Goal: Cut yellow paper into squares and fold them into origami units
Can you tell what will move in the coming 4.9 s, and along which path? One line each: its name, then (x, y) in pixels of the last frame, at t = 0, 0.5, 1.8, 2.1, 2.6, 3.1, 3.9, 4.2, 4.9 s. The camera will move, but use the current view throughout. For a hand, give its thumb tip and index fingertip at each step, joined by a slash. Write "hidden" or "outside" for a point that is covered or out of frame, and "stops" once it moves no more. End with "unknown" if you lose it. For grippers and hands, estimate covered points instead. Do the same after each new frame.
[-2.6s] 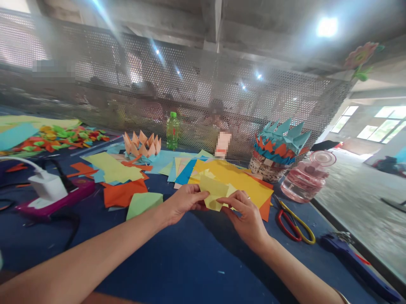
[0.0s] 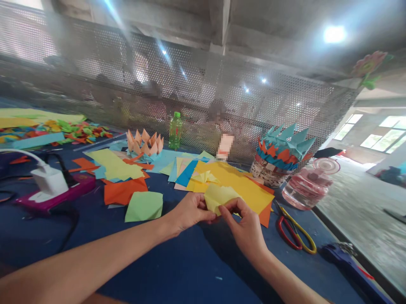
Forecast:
left hand: (222, 220)/(221, 211) (222, 218)/(220, 214) (221, 215)/(215, 218) (221, 215)/(215, 218) (221, 215)/(215, 218) (223, 214)/(215, 218) (221, 214)/(213, 218) (221, 212)/(212, 217) (221, 210)/(212, 215)
right hand: (222, 206)/(224, 213) (222, 207)/(225, 213) (224, 205)/(227, 212) (224, 205)/(227, 212) (224, 204)/(227, 211) (225, 205)/(227, 212) (224, 205)/(229, 201) (227, 204)/(231, 197) (225, 205)/(230, 192)

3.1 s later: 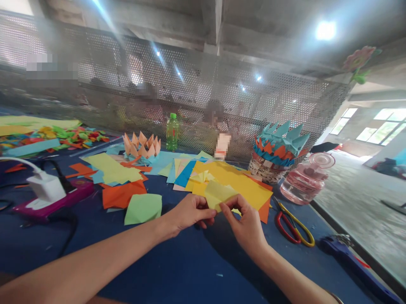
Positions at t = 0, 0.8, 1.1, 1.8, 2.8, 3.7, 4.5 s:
left hand: (222, 212)/(214, 217) (220, 212)/(212, 217) (220, 210)/(211, 216) (219, 209)/(211, 214) (214, 205)/(207, 210) (216, 199)/(216, 201) (216, 195)/(213, 197)
right hand: (223, 203)/(226, 210) (223, 204)/(228, 200) (225, 203)/(229, 195) (224, 203)/(228, 190) (223, 201)/(231, 189) (219, 205)/(226, 189) (227, 207)/(215, 204)

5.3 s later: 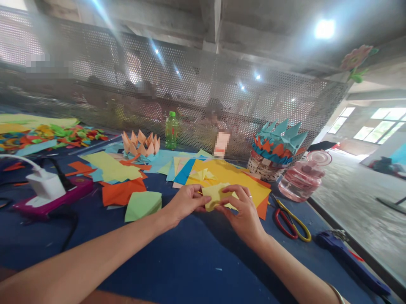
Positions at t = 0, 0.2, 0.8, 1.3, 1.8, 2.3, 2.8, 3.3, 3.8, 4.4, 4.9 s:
left hand: (217, 201)/(214, 195) (219, 205)/(217, 197) (222, 208)/(218, 198) (220, 210)/(216, 198) (220, 209)/(218, 194) (223, 202)/(216, 214) (221, 204)/(214, 213) (222, 203)/(214, 216) (220, 205)/(214, 215) (216, 202)/(212, 210) (213, 200)/(208, 208)
right hand: (218, 205)/(218, 205) (219, 202)/(223, 204) (220, 201)/(227, 208) (219, 201)/(229, 196) (218, 201)/(228, 188) stops

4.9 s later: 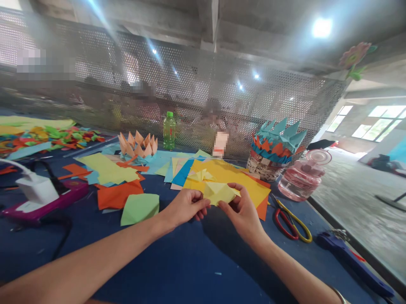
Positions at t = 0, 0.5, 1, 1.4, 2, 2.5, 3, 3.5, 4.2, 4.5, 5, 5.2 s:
left hand: (212, 201)/(207, 210) (212, 199)/(208, 208) (207, 193)/(205, 195) (209, 191)/(206, 194) (215, 203)/(215, 197) (219, 206)/(218, 199) (219, 209)/(218, 200) (219, 211)/(218, 200) (216, 214)/(215, 204) (214, 213)/(214, 203) (215, 213)/(212, 201) (217, 214)/(211, 199)
right hand: (220, 201)/(228, 187) (220, 201)/(227, 187) (231, 200)/(227, 185) (222, 208)/(212, 207) (217, 207)/(213, 208) (217, 204)/(221, 209) (216, 205)/(221, 212) (217, 204)/(224, 195) (216, 205)/(225, 188) stops

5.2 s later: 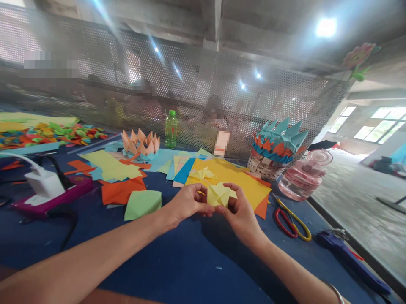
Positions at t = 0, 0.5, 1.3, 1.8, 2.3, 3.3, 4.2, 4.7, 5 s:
pale yellow origami paper square: (218, 195) (216, 194) (217, 192) (218, 210) (209, 237) (209, 238) (205, 237) stops
left hand: (219, 210)/(213, 197) (216, 208)/(209, 194) (214, 199)/(211, 194) (213, 216)/(213, 202) (204, 240)/(211, 216) (213, 273)/(198, 270) (214, 275)/(205, 252) (212, 269)/(203, 250) (210, 268)/(203, 251)
right hand: (216, 204)/(225, 187) (216, 204)/(224, 187) (220, 198)/(225, 187) (227, 199)/(223, 197) (213, 235)/(213, 235) (216, 239)/(211, 230) (211, 241)/(209, 243) (213, 242)/(209, 250) (215, 246)/(208, 254)

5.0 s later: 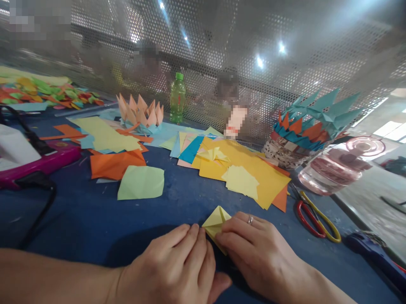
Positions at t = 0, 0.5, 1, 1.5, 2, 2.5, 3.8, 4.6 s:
pale yellow origami paper square: (216, 226) (218, 225) (219, 227) (219, 227) (226, 232) (223, 225) stops
left hand: (226, 277)/(213, 248) (229, 282)/(219, 250) (230, 277)/(219, 250) (228, 274)/(217, 247) (227, 270)/(226, 248) (226, 273)/(225, 257) (226, 283)/(230, 264) (221, 282)/(229, 271)
right hand: (228, 242)/(218, 249) (228, 244)/(221, 252) (232, 247)/(217, 244) (236, 243)/(225, 247) (244, 238)/(232, 235) (235, 232)/(230, 235) (242, 235)/(234, 246) (248, 238)/(235, 249)

